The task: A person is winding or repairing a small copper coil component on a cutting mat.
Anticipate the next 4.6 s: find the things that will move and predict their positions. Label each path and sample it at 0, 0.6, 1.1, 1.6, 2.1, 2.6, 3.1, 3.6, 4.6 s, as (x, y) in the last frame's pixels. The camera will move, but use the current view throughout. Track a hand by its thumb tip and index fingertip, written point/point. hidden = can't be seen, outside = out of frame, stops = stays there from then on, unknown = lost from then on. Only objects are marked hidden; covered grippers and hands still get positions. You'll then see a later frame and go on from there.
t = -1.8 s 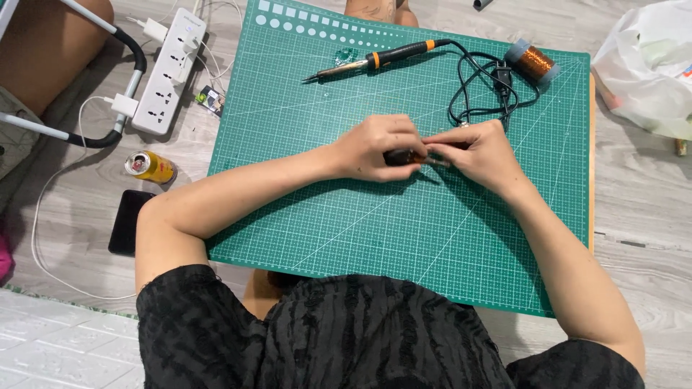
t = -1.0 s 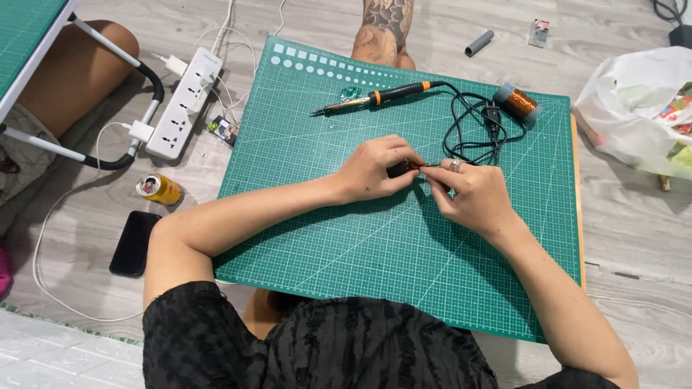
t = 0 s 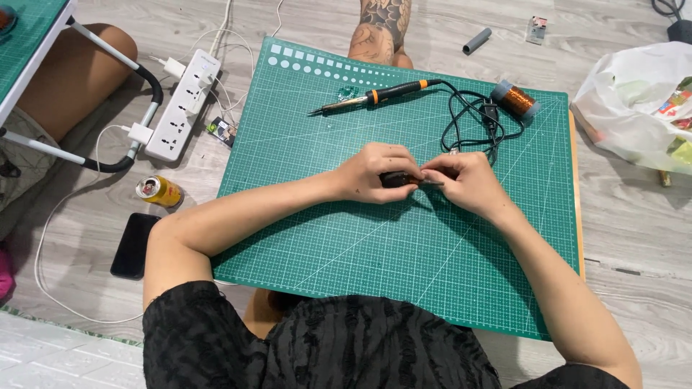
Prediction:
motor armature with copper windings: (390, 178) (393, 180) (392, 182) (392, 185) (393, 184) (393, 191) (395, 179) (388, 161) (391, 175)
left hand: (416, 184)/(419, 179) (418, 187)/(419, 178) (417, 185)/(419, 179) (417, 191)/(419, 184) (418, 190)/(420, 183) (419, 199)/(418, 192) (419, 180)/(412, 167) (413, 162)/(414, 155) (416, 180)/(417, 173)

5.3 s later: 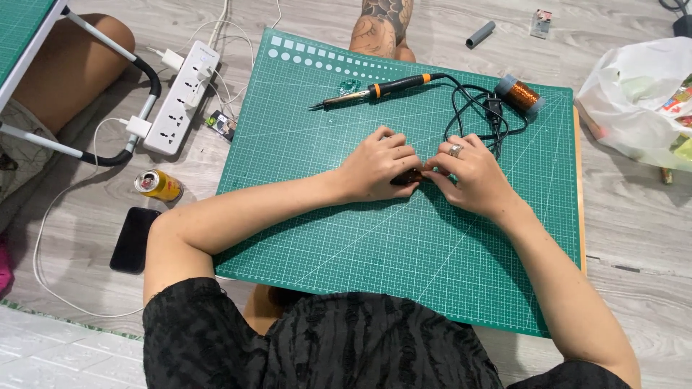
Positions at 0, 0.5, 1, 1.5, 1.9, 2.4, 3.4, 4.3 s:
motor armature with copper windings: (397, 177) (393, 162) (388, 152) (390, 163) (391, 170) (394, 180) (397, 176) (394, 171)
left hand: (420, 178)/(416, 168) (417, 161)/(416, 151) (417, 152)/(418, 141) (418, 167)/(420, 158) (418, 179)/(419, 170) (418, 186)/(415, 176) (416, 177)/(421, 164) (415, 160)/(413, 162)
right hand: (425, 169)/(430, 167) (426, 168)/(420, 162) (432, 163)/(420, 153) (432, 168)/(422, 162) (426, 170)/(427, 167) (428, 167)/(441, 166) (429, 164)/(442, 162) (429, 165)/(434, 169)

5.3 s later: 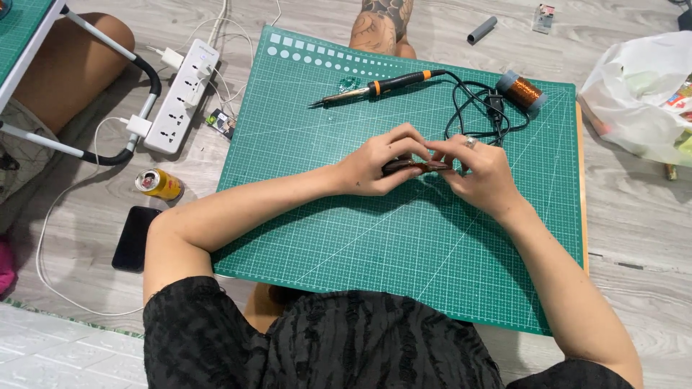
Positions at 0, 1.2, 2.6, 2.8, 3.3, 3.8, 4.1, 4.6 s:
motor armature with copper windings: (394, 168) (394, 165) (392, 155) (391, 156) (393, 154) (397, 153) (395, 155) (398, 177)
left hand: (419, 167)/(429, 160) (415, 170)/(421, 145) (409, 161)/(404, 141) (412, 163)/(404, 143) (419, 160)/(408, 139) (422, 162)/(426, 133) (420, 158)/(428, 140) (422, 188)/(429, 177)
right hand: (433, 162)/(427, 145) (428, 155)/(429, 154) (419, 155)/(424, 149) (418, 155)/(422, 151) (422, 151)/(427, 148) (425, 155)/(425, 155) (426, 158)/(428, 157) (433, 150)/(438, 156)

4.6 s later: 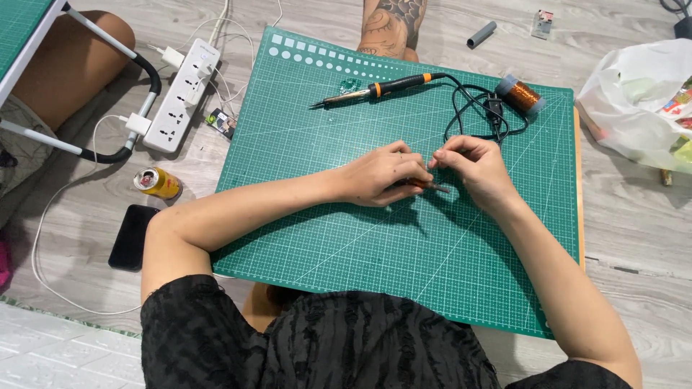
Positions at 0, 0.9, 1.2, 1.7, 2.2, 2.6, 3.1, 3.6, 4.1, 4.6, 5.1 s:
left hand: (421, 191)/(429, 180) (422, 183)/(429, 172) (423, 178)/(428, 169) stops
right hand: (432, 154)/(438, 159) (433, 158)/(448, 168) (432, 156)/(445, 164) stops

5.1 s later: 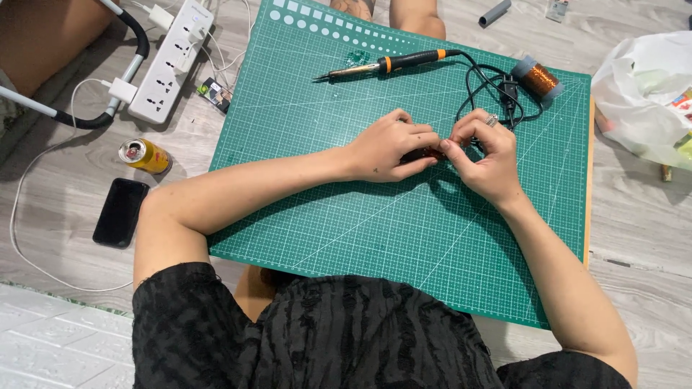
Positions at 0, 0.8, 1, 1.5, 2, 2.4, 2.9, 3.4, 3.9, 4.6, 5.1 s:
motor armature with copper windings: (409, 156) (409, 155) (409, 156) (405, 144) (402, 133) (408, 154) (411, 162) (412, 158) (411, 155) (412, 150) (411, 145)
left hand: (434, 161)/(435, 151) (433, 160)/(436, 151) (434, 161)/(437, 152) (433, 145)/(435, 141) (431, 127)/(438, 120) (437, 158)/(443, 155) (432, 171)/(435, 157) (440, 160)/(434, 152) (437, 162)/(434, 150) (431, 149)/(435, 150) (429, 145)/(445, 147)
right hand: (442, 138)/(453, 150) (442, 138)/(454, 151) (442, 138)/(453, 151) (442, 137)/(456, 149) (434, 145)/(434, 151) (448, 148)/(451, 147) (447, 158)/(454, 160) (441, 159)/(458, 159) (436, 153)/(452, 162) (444, 160)/(452, 161) (460, 158)/(458, 160)

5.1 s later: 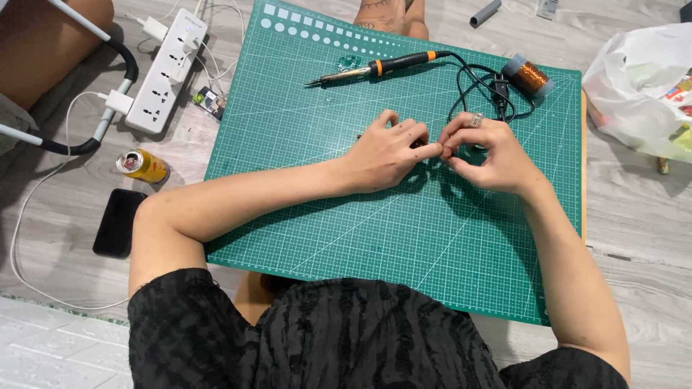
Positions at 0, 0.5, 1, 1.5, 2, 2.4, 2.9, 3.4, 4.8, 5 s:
motor armature with copper windings: (402, 146) (399, 143) (396, 138) (395, 148) (399, 139) (400, 139) (399, 122) (386, 123) stops
left hand: (420, 145)/(436, 147) (420, 142)/(432, 143) (418, 132)/(429, 135) (427, 166)/(434, 137) (420, 137)/(432, 119) (425, 140)/(432, 121) (410, 110)/(423, 109) (383, 87)/(394, 90) (373, 86)/(382, 88) (375, 87)/(383, 89)
right hand: (451, 158)/(449, 160) (449, 152)/(448, 155) (428, 147)/(426, 141) (434, 144)/(423, 138) (429, 140)/(426, 131) (431, 139)/(427, 132) (419, 167)/(418, 162) (410, 172)/(406, 164) (424, 140)/(425, 132) (425, 142)/(433, 110)

